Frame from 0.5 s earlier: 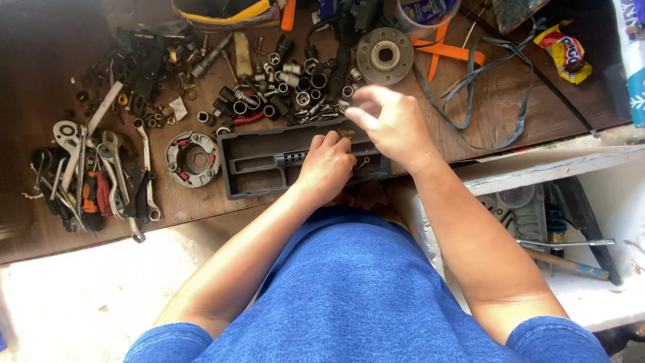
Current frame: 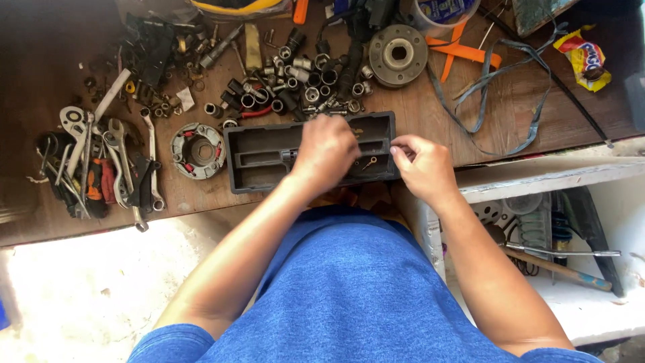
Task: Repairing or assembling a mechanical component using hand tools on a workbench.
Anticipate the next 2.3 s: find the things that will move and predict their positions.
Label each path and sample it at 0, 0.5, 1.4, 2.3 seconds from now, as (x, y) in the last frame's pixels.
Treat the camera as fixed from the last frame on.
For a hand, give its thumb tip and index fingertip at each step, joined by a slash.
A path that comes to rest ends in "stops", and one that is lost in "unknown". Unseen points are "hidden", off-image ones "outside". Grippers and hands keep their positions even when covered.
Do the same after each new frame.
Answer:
left hand: (356, 156)/(352, 151) (342, 156)/(337, 155) (350, 175)/(351, 168) (352, 177)/(353, 171)
right hand: (393, 149)/(393, 141) (367, 170)/(355, 168) (369, 176)/(374, 178) (371, 175)/(375, 170)

